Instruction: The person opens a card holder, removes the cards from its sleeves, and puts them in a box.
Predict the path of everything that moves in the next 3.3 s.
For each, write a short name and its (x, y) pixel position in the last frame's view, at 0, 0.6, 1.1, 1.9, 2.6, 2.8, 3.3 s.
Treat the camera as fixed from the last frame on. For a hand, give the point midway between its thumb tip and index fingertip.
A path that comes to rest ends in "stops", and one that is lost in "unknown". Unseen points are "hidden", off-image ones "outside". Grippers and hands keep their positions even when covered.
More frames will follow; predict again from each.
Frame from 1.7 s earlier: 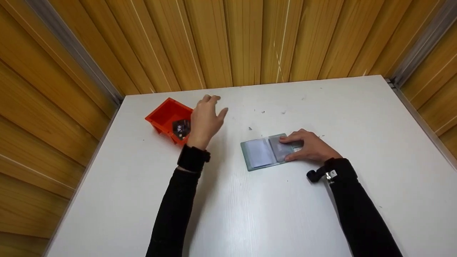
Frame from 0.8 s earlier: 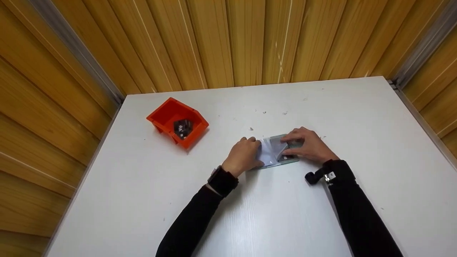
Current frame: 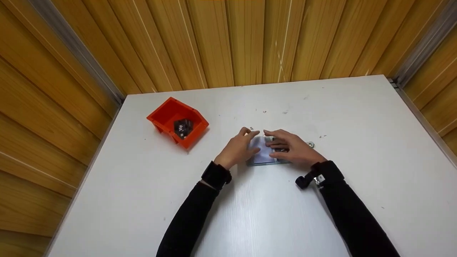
black VIP card: (281, 148) (281, 148) (284, 148) (283, 148) (265, 144) (266, 145) hidden
left hand: (264, 143) (265, 150) (280, 145) (284, 147) (265, 145) (264, 145) unknown
right hand: (272, 145) (292, 152) stops

